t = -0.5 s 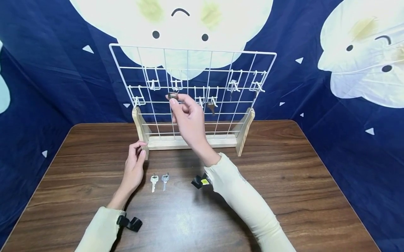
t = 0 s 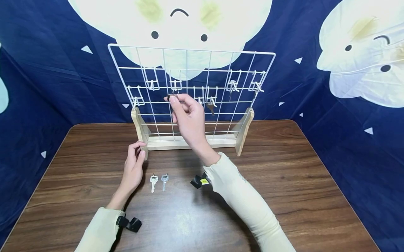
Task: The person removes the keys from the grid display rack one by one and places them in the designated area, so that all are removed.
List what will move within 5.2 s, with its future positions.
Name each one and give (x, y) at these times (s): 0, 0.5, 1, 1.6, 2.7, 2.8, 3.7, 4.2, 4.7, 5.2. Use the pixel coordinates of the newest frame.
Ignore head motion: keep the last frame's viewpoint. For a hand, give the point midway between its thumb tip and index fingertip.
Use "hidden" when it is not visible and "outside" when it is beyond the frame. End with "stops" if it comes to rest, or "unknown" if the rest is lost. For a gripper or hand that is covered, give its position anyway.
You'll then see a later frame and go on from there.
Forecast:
silver key with small ring: (169, 99) (169, 99) (168, 103) (168, 119) (174, 135) (174, 137) (173, 164) (175, 172) (177, 175) (177, 177)
right hand: (163, 98) (162, 98) (161, 102) (161, 114) (169, 129) (170, 130) (167, 158) (168, 165) (170, 169) (171, 172)

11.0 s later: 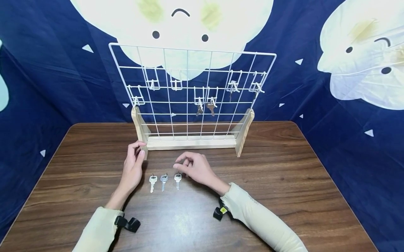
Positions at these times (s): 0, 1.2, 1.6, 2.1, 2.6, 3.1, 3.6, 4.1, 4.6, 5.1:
silver key with small ring: (199, 110) (199, 110) (199, 110) (199, 110) (197, 114) (197, 116) (196, 117) (195, 119) (195, 121) (196, 127)
right hand: (169, 166) (187, 129) (195, 119) (196, 111) (195, 108) (193, 108) (194, 111) (192, 113) (191, 116) (192, 122)

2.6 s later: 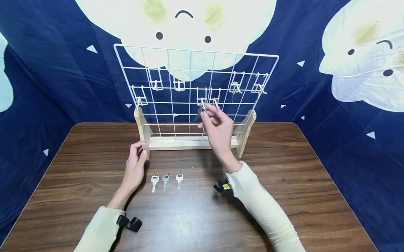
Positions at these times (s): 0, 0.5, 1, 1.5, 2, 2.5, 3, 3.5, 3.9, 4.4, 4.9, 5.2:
silver key with small ring: (199, 114) (199, 116) (198, 117) (197, 119) (197, 122) (197, 127) (199, 132) (200, 137) (200, 141) (197, 150) (196, 158) (197, 162)
right hand: (197, 108) (196, 109) (196, 112) (195, 114) (194, 116) (195, 122) (196, 126) (196, 130) (196, 135) (193, 145) (192, 153) (192, 157)

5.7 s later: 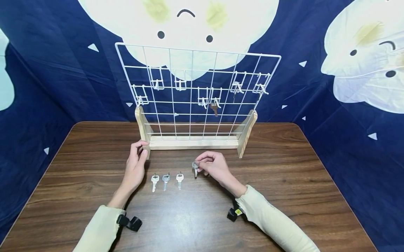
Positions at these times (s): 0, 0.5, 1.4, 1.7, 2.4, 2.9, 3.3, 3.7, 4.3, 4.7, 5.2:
silver key with small ring: (195, 168) (194, 171) (194, 175) (194, 176) (195, 177) stops
right hand: (191, 163) (190, 167) (190, 171) (191, 171) (189, 174) (189, 175) (190, 175) (188, 177) (188, 176) (188, 175) (191, 168)

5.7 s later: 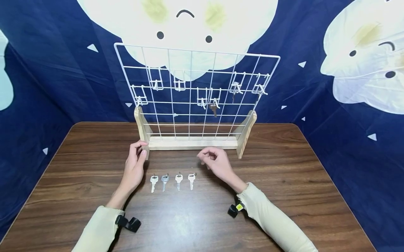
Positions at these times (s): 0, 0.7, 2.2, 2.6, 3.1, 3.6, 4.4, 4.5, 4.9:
metal key with small ring: (214, 109) (214, 109) (213, 108) (212, 112) (212, 115) (212, 117) (212, 122) (211, 124) (209, 139)
right hand: (192, 157) (206, 133) (209, 109) (210, 105) (209, 107) (210, 110) (210, 115) (209, 118) (205, 132)

